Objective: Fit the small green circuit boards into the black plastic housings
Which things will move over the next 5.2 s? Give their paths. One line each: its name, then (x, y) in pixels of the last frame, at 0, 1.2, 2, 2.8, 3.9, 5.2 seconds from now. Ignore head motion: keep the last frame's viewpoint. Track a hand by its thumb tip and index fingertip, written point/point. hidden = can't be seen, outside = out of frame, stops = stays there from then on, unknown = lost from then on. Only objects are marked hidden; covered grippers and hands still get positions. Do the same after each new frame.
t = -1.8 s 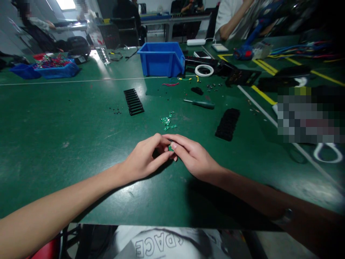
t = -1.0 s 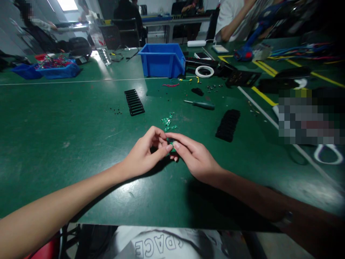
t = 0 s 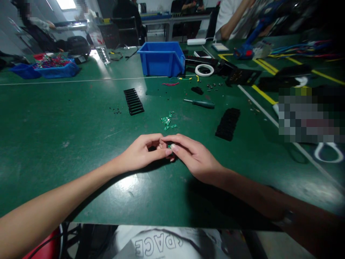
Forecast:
left hand: (172, 154)/(165, 154) (172, 154)/(167, 154) (173, 156)/(165, 150) (173, 161)/(173, 129) (176, 162)/(176, 142) unknown
right hand: (173, 148)/(161, 141) (173, 150)/(161, 142) (174, 147)/(162, 138) (176, 145)/(167, 132) (175, 144)/(167, 132) (179, 137)/(172, 127)

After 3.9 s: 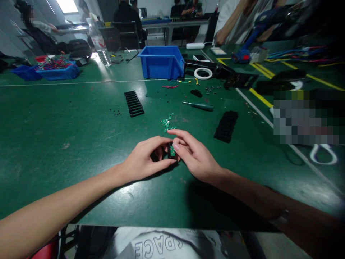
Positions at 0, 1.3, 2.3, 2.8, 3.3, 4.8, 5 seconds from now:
black plastic housing with green circuit board: (172, 151) (174, 146) (173, 145) (174, 145) (173, 145) (164, 131) (165, 130)
right hand: (175, 145)/(167, 133) (178, 139)/(171, 128) (177, 138)/(171, 129) (178, 139)/(171, 129) (177, 137)/(170, 129) (170, 124)/(164, 119) (170, 124)/(165, 116)

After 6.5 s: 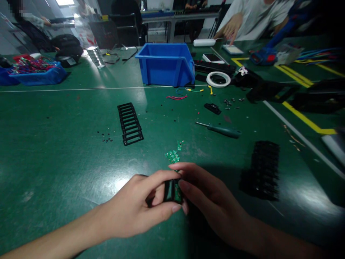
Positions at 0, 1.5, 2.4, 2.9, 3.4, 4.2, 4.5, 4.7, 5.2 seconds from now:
black plastic housing with green circuit board: (174, 191) (175, 183) (173, 185) (175, 189) (175, 195) (175, 189) stops
left hand: (174, 209)/(182, 178) (168, 181)/(175, 178) (172, 194)/(177, 180) (174, 197)/(177, 188) (179, 208)/(172, 195) (174, 192)/(178, 187) (168, 182)/(178, 190) (168, 185)/(177, 190) (168, 185)/(179, 186)
right hand: (181, 184)/(170, 170) (177, 194)/(168, 175) (176, 199)/(169, 179) (178, 203)/(160, 181) (181, 207)/(163, 174) (183, 197)/(161, 181) (187, 189)/(164, 182) (184, 189)/(162, 180) (184, 189)/(161, 182)

